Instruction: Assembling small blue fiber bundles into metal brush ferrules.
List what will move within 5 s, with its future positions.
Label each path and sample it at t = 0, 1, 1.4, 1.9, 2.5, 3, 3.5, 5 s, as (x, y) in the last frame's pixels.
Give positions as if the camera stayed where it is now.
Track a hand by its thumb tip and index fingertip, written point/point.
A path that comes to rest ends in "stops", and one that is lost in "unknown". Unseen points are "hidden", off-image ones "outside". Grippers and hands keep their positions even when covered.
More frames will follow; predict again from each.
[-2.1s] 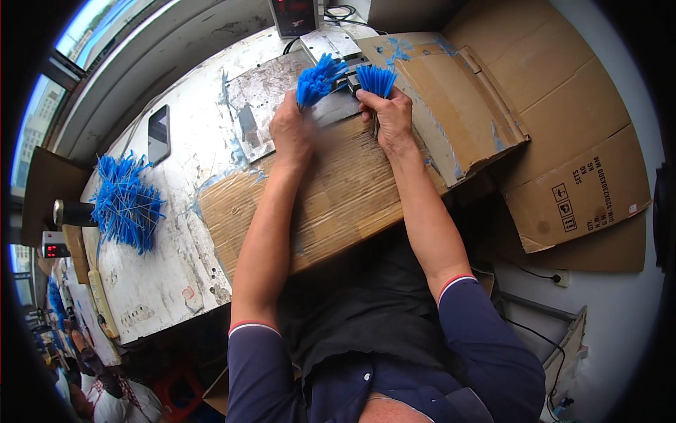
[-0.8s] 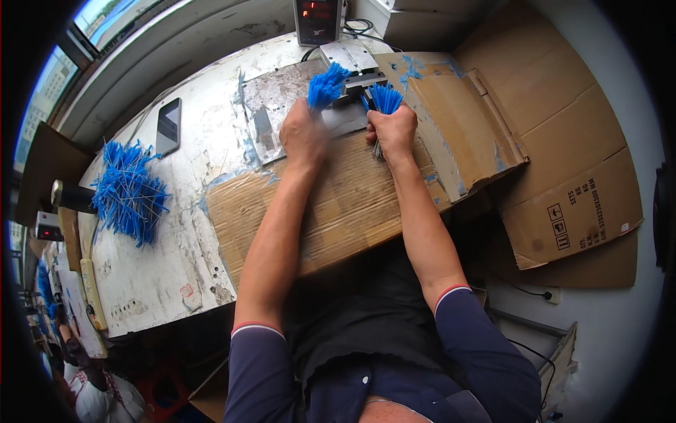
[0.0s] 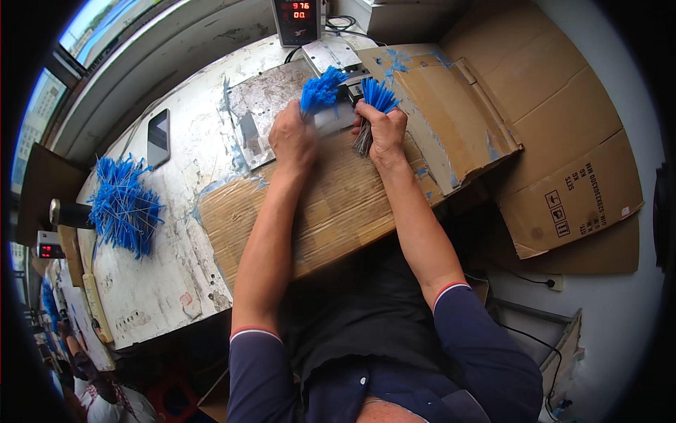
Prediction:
large bunch of blue wire-stem brushes: (320, 92) (296, 103) (322, 118) (343, 134) (348, 131) (309, 112) (291, 104) (300, 96)
small bunch of blue wire-stem brushes: (377, 102) (377, 98) (377, 100) (398, 101) (392, 101) (394, 100) (394, 101) (389, 99)
left hand: (308, 112)/(301, 107) (314, 120)/(316, 129) (330, 130)/(326, 137) (334, 150)/(320, 145) (321, 136)/(327, 130) (322, 133)/(320, 129) (308, 133)/(300, 126) (307, 118)/(299, 116)
right hand: (360, 100)/(362, 102) (362, 97)/(364, 107) (362, 99)/(365, 105) (382, 97)/(384, 104) (372, 100)/(378, 106) (374, 99)/(378, 102) stops

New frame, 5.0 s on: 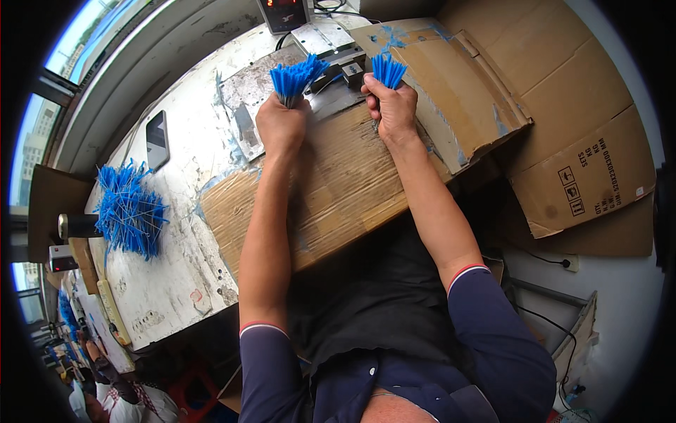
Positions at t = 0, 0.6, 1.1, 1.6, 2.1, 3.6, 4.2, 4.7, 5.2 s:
large bunch of blue wire-stem brushes: (294, 81) (293, 81) (285, 93) (301, 97) (295, 92) (282, 71) (263, 92) stops
small bunch of blue wire-stem brushes: (387, 76) (394, 76) (390, 77) (379, 78) (387, 80) (366, 73) (360, 87) (370, 72) (369, 72)
left hand: (304, 104)/(295, 102) (303, 101)/(294, 100) (297, 111)/(295, 109) (309, 113)/(304, 109) (317, 105)/(316, 104) (309, 79)/(302, 79) (284, 97)/(282, 98) (284, 94)/(285, 95) (284, 95)/(277, 94)
right hand: (367, 78)/(370, 79) (372, 76)/(376, 77) (370, 75)/(369, 74) (358, 81)/(359, 83) (357, 79)/(356, 81) (349, 87)/(350, 81) (342, 100)/(347, 101) (358, 86)/(363, 87) (358, 84)/(363, 91)

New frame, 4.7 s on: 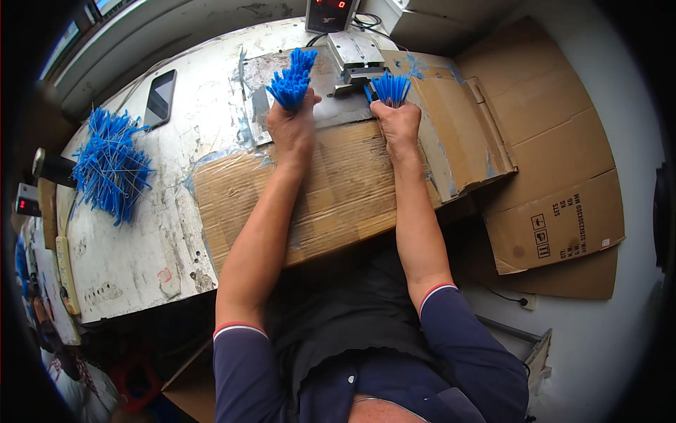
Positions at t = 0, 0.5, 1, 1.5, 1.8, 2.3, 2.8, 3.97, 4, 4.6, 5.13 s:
large bunch of blue wire-stem brushes: (293, 84) (291, 85) (338, 87) (352, 90) (336, 82) (303, 79) (319, 84) (349, 87) (349, 87) (341, 84) (325, 77)
small bunch of blue wire-stem brushes: (391, 93) (389, 94) (391, 95) (394, 104) (383, 107) (410, 112) (381, 109) (398, 102) (397, 103) (395, 100) (389, 91)
left hand: (311, 89)/(310, 91) (310, 91)/(303, 88) (324, 100)/(324, 94) (328, 103)/(331, 100) (328, 98)/(326, 93) (318, 85)/(315, 88) (335, 95)/(334, 93) (336, 97)/(334, 100) (335, 98)/(334, 100) (330, 98)/(329, 96) (326, 89)/(320, 85)
right hand: (375, 103)/(381, 105) (376, 101)/(378, 109) (376, 103)/(378, 103) (383, 107)/(383, 111) (370, 113)/(366, 118) (388, 107)/(384, 109) (361, 118)/(363, 109) (382, 107)/(385, 105) (380, 108)/(384, 107) (373, 112)/(378, 110) (368, 105)/(373, 104)

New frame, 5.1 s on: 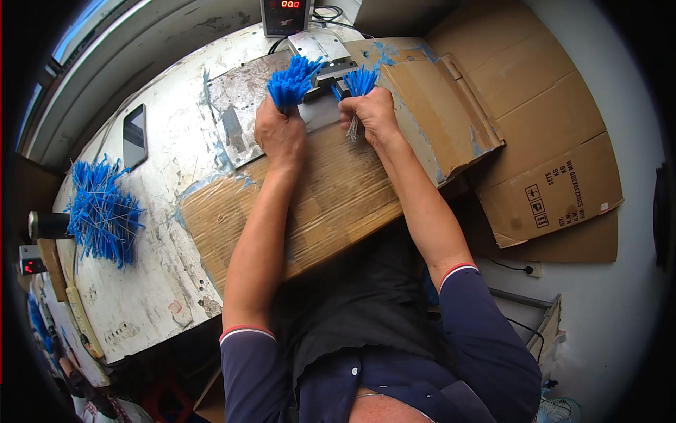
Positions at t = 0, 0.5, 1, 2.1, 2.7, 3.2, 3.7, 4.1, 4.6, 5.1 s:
large bunch of blue wire-stem brushes: (292, 85) (305, 86) (317, 89) (299, 85) (316, 88) (319, 90) (312, 89) (302, 86) (286, 85) (300, 84)
small bunch of blue wire-stem brushes: (360, 86) (364, 86) (370, 95) (358, 87) (370, 94) (370, 98) (343, 107) (351, 111) (363, 95) (364, 91)
left hand: (294, 96)/(288, 93) (299, 102)/(296, 99) (304, 107)/(301, 102) (297, 100)/(292, 99) (305, 105)/(299, 105) (304, 108)/(301, 105) (312, 98)/(306, 91) (313, 97)/(309, 99) (300, 93)/(297, 93) (297, 96)/(290, 87)
right hand: (341, 104)/(345, 102) (342, 98)/(345, 95) (348, 100)/(356, 94) (340, 100)/(346, 99) (349, 98)/(355, 91) (348, 103)/(355, 99) (323, 123)/(330, 114) (333, 120)/(337, 116) (343, 103)/(350, 103) (343, 98)/(349, 98)

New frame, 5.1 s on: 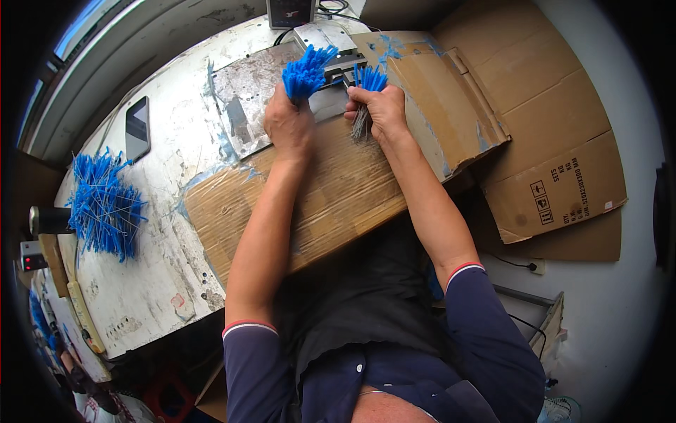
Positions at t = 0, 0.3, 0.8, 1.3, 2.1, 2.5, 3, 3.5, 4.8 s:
large bunch of blue wire-stem brushes: (305, 75) (322, 78) (323, 79) (300, 73) (330, 82) (308, 72) (317, 79) (289, 72) (327, 79)
small bunch of blue wire-stem brushes: (370, 84) (374, 89) (371, 94) (362, 81) (365, 90) (353, 94) (346, 97) (356, 101) (371, 95)
left hand: (302, 87)/(295, 78) (308, 95)/(305, 90) (306, 96)/(304, 94) (297, 90)/(292, 85) (310, 102)/(308, 95) (306, 87)/(300, 84) (323, 92)/(320, 91) (308, 85)/(305, 84) (315, 95)/(309, 90)
right hand: (348, 89)/(355, 90) (353, 94)/(360, 89) (350, 103)/(357, 99) (345, 93)/(351, 91) (348, 93)/(349, 91) (336, 99)/(341, 104) (330, 104)/(331, 106) (339, 111)/(344, 109) (353, 100)/(355, 95)

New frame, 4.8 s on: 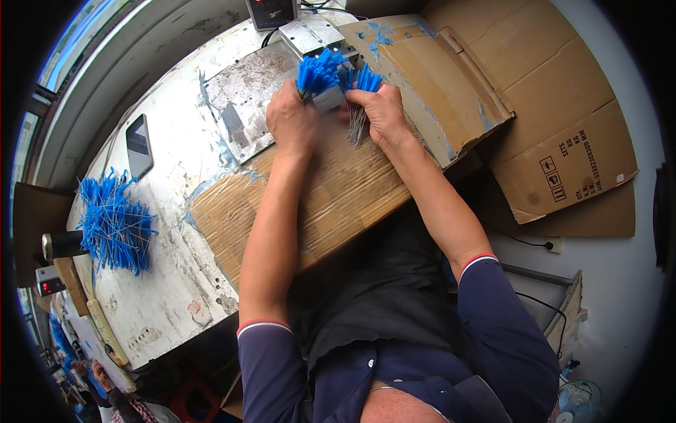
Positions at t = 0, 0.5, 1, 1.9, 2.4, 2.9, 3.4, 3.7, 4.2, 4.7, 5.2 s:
large bunch of blue wire-stem brushes: (318, 74) (309, 73) (298, 70) (324, 73) (304, 71) (274, 71) (271, 73) (275, 72) (317, 72) (325, 75) (293, 70)
small bunch of blue wire-stem brushes: (364, 85) (360, 86) (355, 73) (375, 79) (344, 86) (345, 86) (362, 80) (358, 75) (366, 77) (364, 82) (358, 72)
left hand: (307, 91)/(300, 87) (300, 92)/(297, 85) (296, 85)/(290, 75) (305, 97)/(303, 92) (309, 83)/(302, 82) (291, 78)/(293, 82) (289, 79)/(290, 79) (291, 80)/(290, 80) (304, 90)/(299, 84) (307, 94)/(303, 89) (294, 81)/(287, 80)
right hand: (346, 91)/(348, 87) (341, 97)/(346, 91) (338, 85)/(344, 80) (353, 78)/(358, 77) (327, 97)/(331, 95) (333, 93)/(337, 95) (346, 94)/(349, 95) (347, 90)/(351, 93) (349, 84)/(351, 83) (347, 92)/(352, 87) (342, 86)/(347, 82)

